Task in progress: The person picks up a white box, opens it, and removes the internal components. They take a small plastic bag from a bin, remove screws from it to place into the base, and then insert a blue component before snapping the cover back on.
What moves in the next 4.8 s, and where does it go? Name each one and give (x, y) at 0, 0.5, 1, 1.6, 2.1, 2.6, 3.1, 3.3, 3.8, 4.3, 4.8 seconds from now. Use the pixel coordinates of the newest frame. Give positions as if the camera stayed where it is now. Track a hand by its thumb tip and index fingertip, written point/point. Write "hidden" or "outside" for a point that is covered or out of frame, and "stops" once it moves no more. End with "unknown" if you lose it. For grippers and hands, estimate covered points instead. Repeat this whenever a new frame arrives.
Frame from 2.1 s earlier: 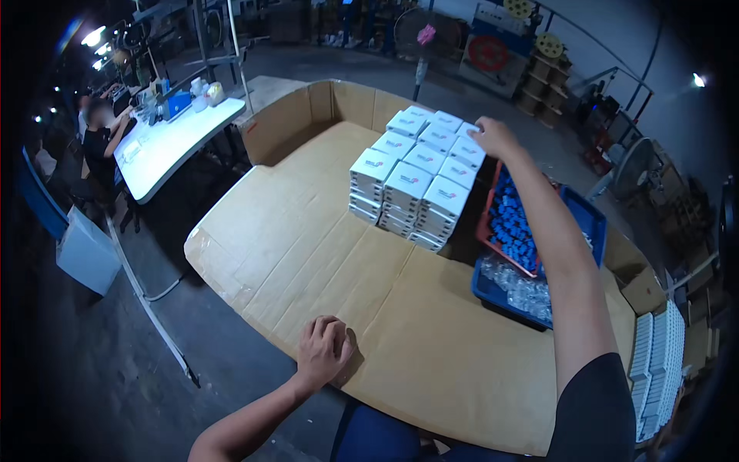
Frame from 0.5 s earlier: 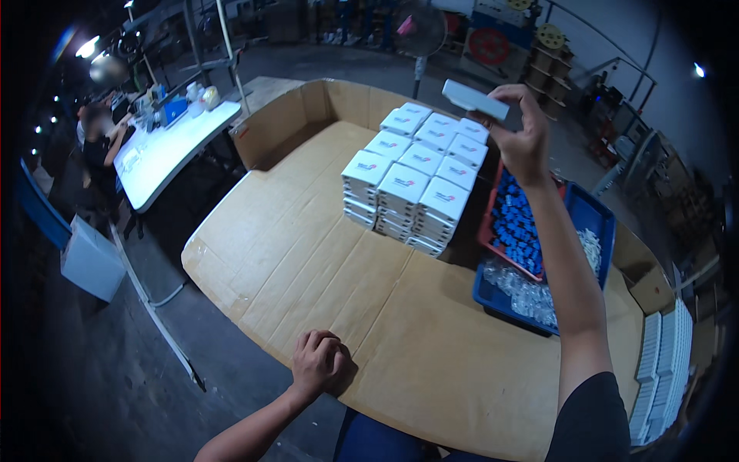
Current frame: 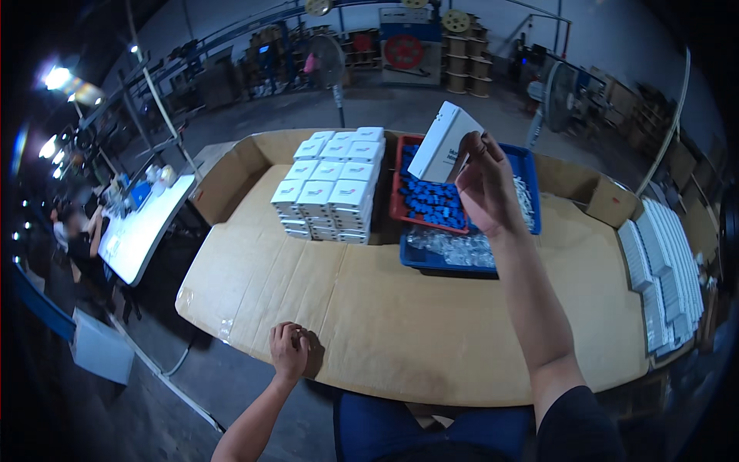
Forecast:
white plastic box cover with logo: (443, 142) (559, 226) (490, 335) (459, 374) (459, 369) (462, 356) (443, 370) (445, 370) (445, 371) (452, 366) (446, 374)
white plastic box base: (449, 147) (549, 226) (498, 336) (464, 376) (466, 370) (467, 361) (451, 373) (451, 372) (450, 374) (456, 366) (452, 376)
left hand: (301, 336)/(298, 330) (299, 334)/(296, 324) (447, 343)/(480, 336) (455, 362)/(473, 370) (453, 356)/(468, 356) (457, 370)/(452, 342) (444, 366)/(461, 369) (440, 367)/(460, 368) (438, 367)/(456, 367) (454, 372)/(448, 357) (444, 368)/(461, 368)
right hand: (475, 137)/(458, 122) (566, 172)/(535, 176) (510, 297)/(496, 305) (465, 382)/(466, 356) (458, 390)/(466, 350) (466, 382)/(472, 344) (447, 396)/(449, 355) (448, 395)/(450, 354) (453, 391)/(449, 358) (476, 379)/(450, 349) (445, 400)/(456, 357)

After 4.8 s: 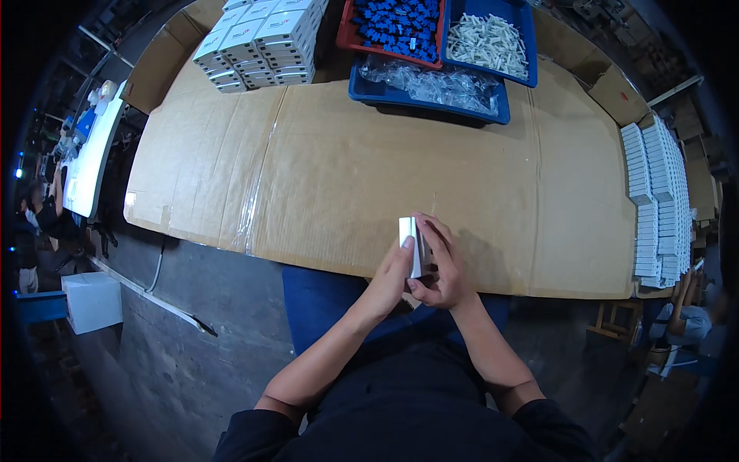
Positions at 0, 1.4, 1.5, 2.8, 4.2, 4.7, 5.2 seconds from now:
white plastic box cover with logo: (408, 243) (404, 243) (400, 246) (385, 229) (393, 227) stops
white plastic box base: (416, 246) (411, 243) (407, 247) (395, 236) (402, 226) (398, 230) (399, 232)
left hand: (405, 236)/(429, 236) (421, 275)/(383, 204) (419, 277)/(383, 207) (373, 233)/(384, 207) (396, 230)/(388, 207) (396, 234)/(398, 218) (406, 251)/(365, 198)
right hand: (407, 280)/(420, 221) (424, 236)/(406, 226) (419, 240)/(404, 226) (391, 282)/(402, 221) (414, 257)/(412, 223) (413, 251)/(409, 226) (425, 244)/(414, 221)

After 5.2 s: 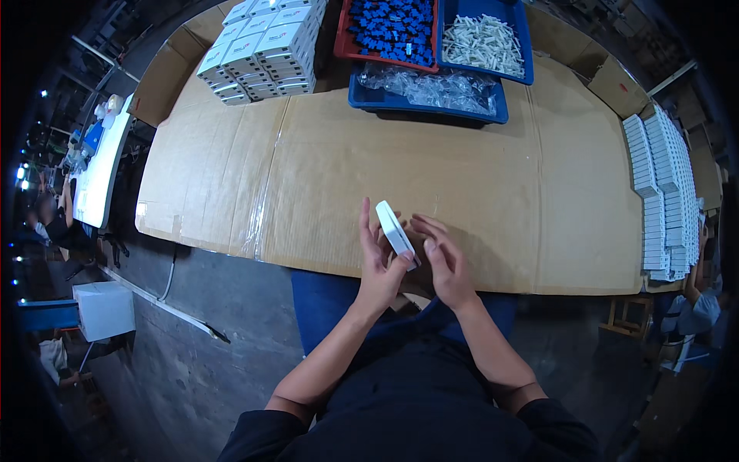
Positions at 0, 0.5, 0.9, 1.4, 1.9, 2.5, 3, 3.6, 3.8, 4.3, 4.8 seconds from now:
white plastic box cover with logo: (395, 232) (392, 237) (387, 236) (386, 242) (413, 261) (403, 254) (393, 256) (382, 236) (403, 240) (421, 254) (402, 241)
white plastic box base: (401, 234) (400, 238) (394, 237) (394, 242) (422, 261) (395, 254) (386, 257) (390, 239) (391, 238) (409, 252) (391, 239)
left hand: (408, 253)/(367, 202) (386, 231)/(389, 205) (389, 238)/(382, 203) (392, 258)/(378, 210) (430, 300)/(400, 220) (421, 280)/(394, 219) (403, 277)/(384, 226) (389, 256)/(381, 214) (387, 234)/(404, 220) (403, 244)/(432, 247) (403, 239)/(384, 206)
right hand: (426, 245)/(415, 223) (400, 264)/(403, 229) (400, 266)/(399, 233) (415, 271)/(400, 235) (424, 241)/(391, 251) (416, 244)/(403, 235) (402, 261)/(393, 241) (404, 266)/(399, 231) (404, 282)/(417, 222) (416, 289)/(423, 227) (433, 252)/(421, 216)

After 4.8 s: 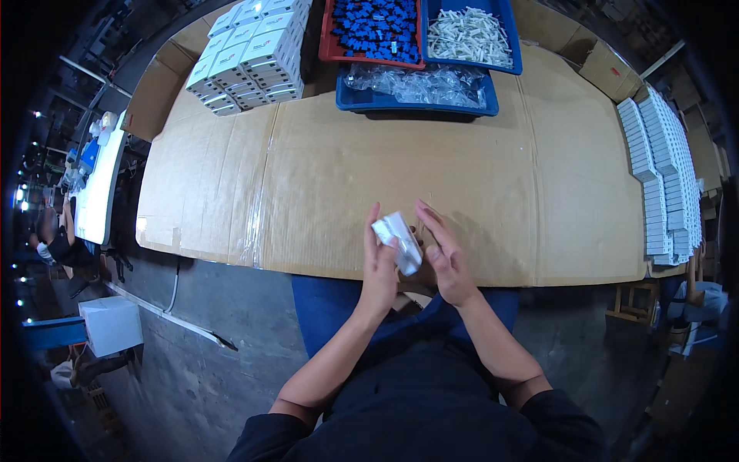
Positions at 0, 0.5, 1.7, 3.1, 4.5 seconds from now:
white plastic box cover with logo: (400, 240) (392, 230) (400, 236) (388, 239) (400, 255)
white plastic box base: (389, 239) (399, 228) (408, 236) (400, 242) (406, 258)
left hand: (400, 239)/(381, 206) (396, 228)/(390, 210) (412, 273)/(385, 206) (387, 264)/(379, 207) (409, 278)/(392, 227)
right hand: (431, 250)/(418, 214) (416, 256)/(410, 228) (417, 240)/(409, 232) (412, 277)/(410, 236) (404, 263)/(399, 239)

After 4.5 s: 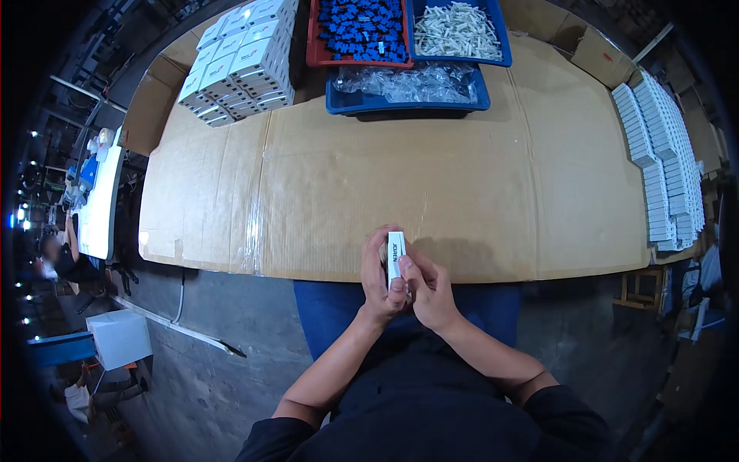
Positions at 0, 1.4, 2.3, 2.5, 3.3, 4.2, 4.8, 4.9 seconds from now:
white plastic box cover with logo: (396, 256) (405, 251) (380, 231) (380, 233) (398, 241) (381, 238) (387, 243) (390, 247)
white plastic box base: (403, 259) (394, 250) (388, 229) (388, 231) (388, 244) (389, 239) (379, 248) (382, 252)
left hand: (405, 279)/(387, 228) (382, 248)/(416, 240) (378, 230)/(388, 218) (377, 229)/(392, 223) (418, 275)/(363, 205) (377, 252)/(375, 207) (400, 271)/(357, 207) (406, 276)/(360, 211)
right hand: (401, 264)/(396, 240) (407, 289)/(403, 229) (404, 253)/(398, 224) (407, 250)/(399, 226) (411, 244)/(398, 233) (400, 269)/(397, 233) (406, 240)/(391, 230) (398, 243)/(390, 232)

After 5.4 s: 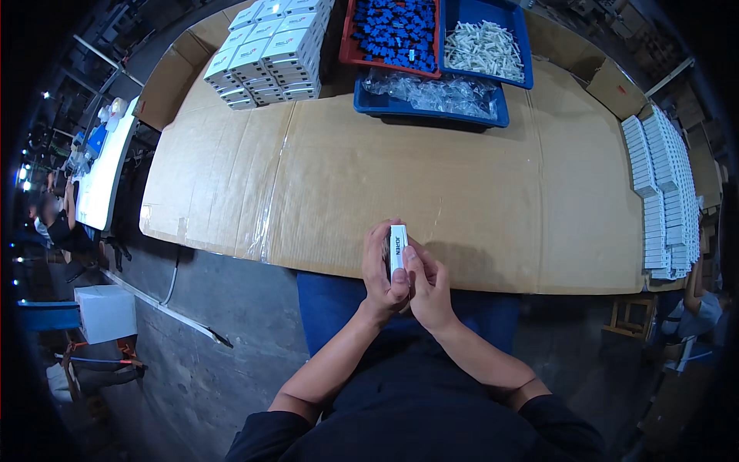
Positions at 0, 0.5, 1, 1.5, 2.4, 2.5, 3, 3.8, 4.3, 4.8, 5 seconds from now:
white plastic box cover with logo: (398, 251) (395, 235) (417, 260) (413, 260) (416, 261) (411, 262) (410, 249) (419, 251) (460, 209) (461, 207) (460, 194)
white plastic box base: (390, 253) (404, 234) (406, 258) (403, 261) (405, 263) (422, 265) (392, 253) (401, 249) (390, 206) (385, 205) (388, 185)
left hand: (412, 271)/(391, 222) (411, 267)/(379, 211) (393, 238)/(431, 235) (395, 243)/(427, 239) (429, 293)/(407, 227) (417, 288)/(403, 228) (372, 231)/(402, 216) (390, 229)/(428, 231) (379, 216)/(371, 187) (394, 236)/(398, 217) (402, 216)/(400, 196)
right hand: (408, 252)/(399, 233) (411, 245)/(400, 227) (404, 296)/(414, 230) (410, 296)/(416, 235) (425, 266)/(410, 244) (426, 265)/(409, 244) (407, 291)/(426, 223) (412, 278)/(416, 232) (453, 220)/(469, 207) (449, 233)/(454, 216) (453, 210)/(456, 199)

